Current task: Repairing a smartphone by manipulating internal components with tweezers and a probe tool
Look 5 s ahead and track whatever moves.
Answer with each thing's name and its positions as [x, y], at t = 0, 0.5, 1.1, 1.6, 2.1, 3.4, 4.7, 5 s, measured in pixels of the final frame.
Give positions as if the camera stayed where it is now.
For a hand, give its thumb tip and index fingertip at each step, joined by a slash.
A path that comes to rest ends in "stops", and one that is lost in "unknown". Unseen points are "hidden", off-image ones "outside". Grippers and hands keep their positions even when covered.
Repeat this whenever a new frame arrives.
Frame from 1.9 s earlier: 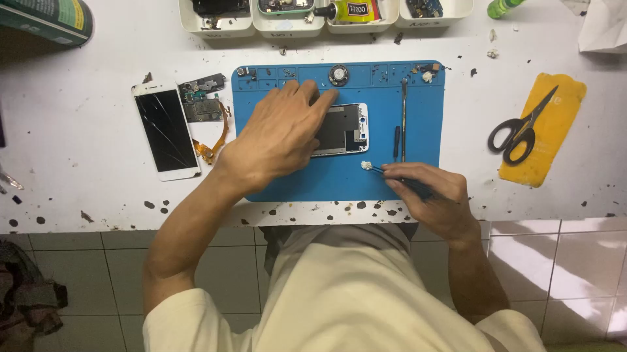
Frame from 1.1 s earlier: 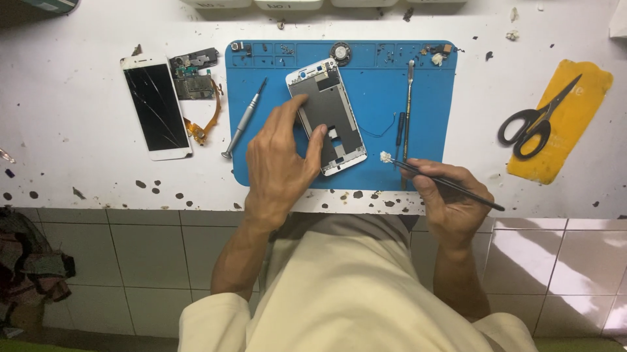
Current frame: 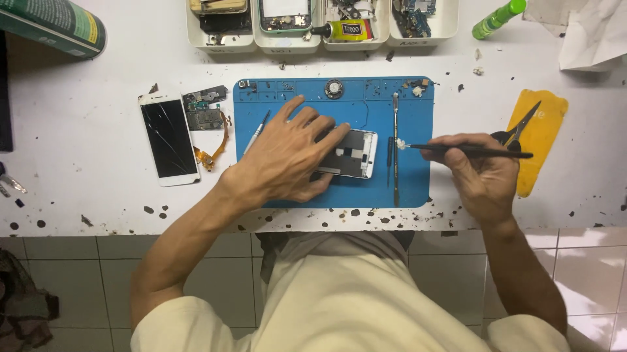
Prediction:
white phone frame with dark inner plate: [331, 153] [325, 144] [324, 132] stops
black tweezers: [472, 151] [415, 120] [427, 108] [420, 106] [421, 106] [408, 125] [424, 86] [408, 102]
small white cotton wad: [402, 145] [362, 131] [366, 130] [368, 136] [368, 132] [364, 123] [372, 123] [365, 133]
left hand: [333, 178]/[346, 126] [327, 168]/[331, 125] [328, 165]/[329, 124] [348, 180]/[363, 137] [353, 181]/[365, 135] [349, 167]/[360, 136] [349, 164]/[357, 133] [348, 162]/[357, 130]
right hand: [447, 151]/[442, 142] [391, 121]/[388, 119] [397, 115]/[398, 112] [392, 118]/[397, 113] [393, 118]/[399, 113] [382, 131]/[387, 120] [400, 96]/[401, 98] [384, 115]/[379, 118]

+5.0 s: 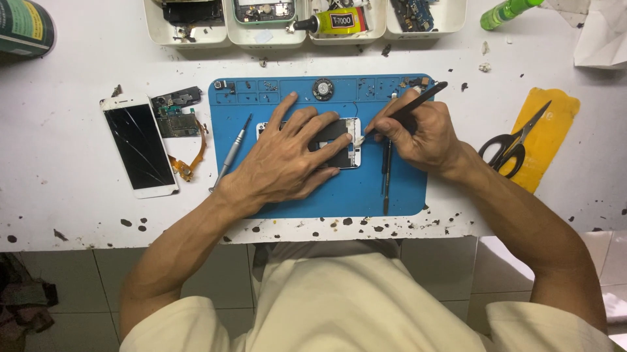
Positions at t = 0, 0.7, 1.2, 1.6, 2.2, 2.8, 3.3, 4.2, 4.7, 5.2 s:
black tweezers: [407, 109] [415, 95] [409, 106] [404, 127] [409, 121] [402, 133] [394, 138] [386, 136] [408, 113] [418, 108]
small white cotton wad: [359, 142] [360, 141] [360, 142] [360, 142] [358, 142] [358, 142] [355, 124] [355, 127] [358, 121] [360, 124]
right hand: [379, 124]/[374, 125] [387, 109]/[387, 110] [379, 120]/[378, 119] [374, 140]/[380, 133] [380, 137]/[380, 123] [371, 144]/[371, 136] [364, 140]/[364, 130] [352, 148]/[358, 139] [375, 124]/[374, 113] [387, 120]/[379, 113]

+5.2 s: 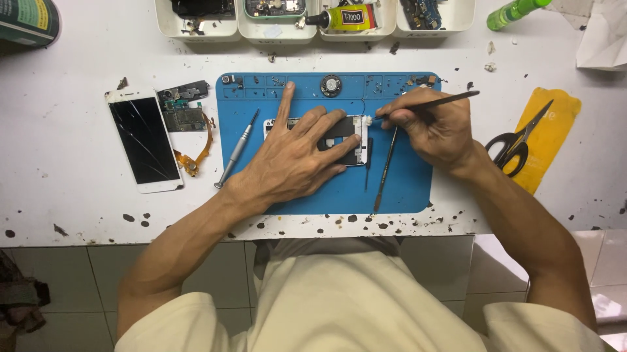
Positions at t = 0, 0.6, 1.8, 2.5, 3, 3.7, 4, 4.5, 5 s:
black tweezers: [426, 106] [419, 106] [418, 103] [417, 112] [419, 108] [420, 109] [415, 116] [406, 128] [402, 124]
small white cotton wad: [368, 120] [366, 125] [366, 130] [362, 118] [365, 119] [364, 120] [365, 141] [364, 158] [362, 156]
right hand: [395, 116]/[387, 110] [389, 118]/[383, 113] [390, 116]/[380, 117] [386, 120]/[381, 112] [389, 116]/[383, 112] [391, 117]/[385, 112] [387, 130]/[379, 130] [379, 146]/[374, 146] [375, 135]/[373, 143]

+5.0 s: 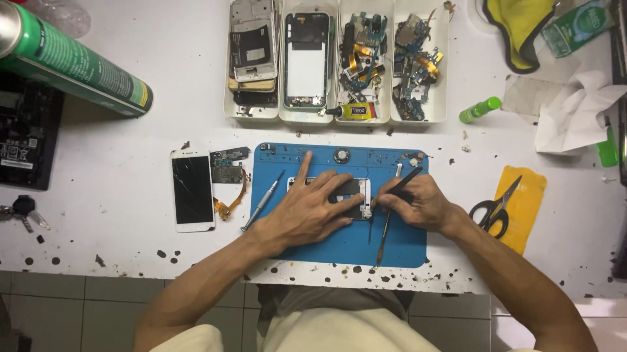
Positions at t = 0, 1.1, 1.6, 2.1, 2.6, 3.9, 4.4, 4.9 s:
black tweezers: [398, 186] [401, 182] [400, 185] [408, 174] [406, 176] [396, 189] [395, 188] [428, 181]
small white cotton wad: [366, 210] [368, 212] [368, 212] [369, 194] [370, 186] [368, 211] [367, 218] [389, 208]
left hand: [350, 220]/[362, 197] [351, 220]/[361, 199] [351, 219]/[362, 199] [352, 218]/[364, 199] [352, 220]/[363, 201] [352, 220]/[362, 200] [351, 220]/[364, 196] [290, 199]/[286, 195]
right hand: [377, 194]/[375, 201] [379, 191]/[378, 198] [379, 192]/[377, 199] [386, 174]/[382, 182] [381, 176]/[380, 180] [374, 194]/[375, 198] [372, 199]/[371, 205] [402, 191]/[398, 191]

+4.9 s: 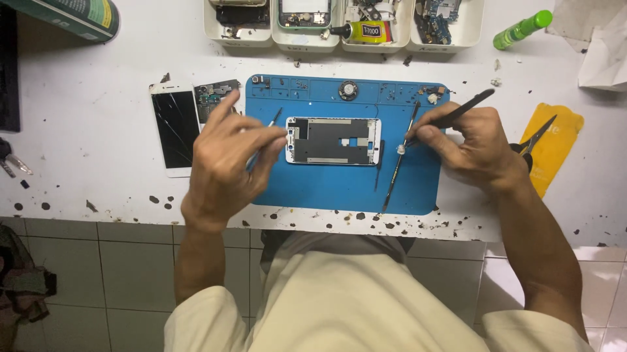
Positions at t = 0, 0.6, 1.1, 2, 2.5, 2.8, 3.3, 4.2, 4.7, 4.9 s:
black tweezers: [450, 117] [445, 152] [451, 151] [438, 115] [438, 104] [454, 96] [434, 108] stops
small white cotton wad: [401, 150] [381, 184] hidden hidden hidden hidden hidden hidden hidden hidden
left hand: [286, 139]/[282, 134] [380, 192]/[384, 179] [342, 186]/[346, 184] [344, 166]/[351, 155] [343, 166]/[350, 155] [346, 165]/[350, 147] [343, 168]/[352, 155] stops
right hand: [418, 130]/[412, 131] [410, 165]/[404, 166] [421, 151]/[418, 142] [405, 112]/[402, 110] [406, 108]/[403, 106] [422, 102]/[420, 95] [401, 106]/[402, 105] stops

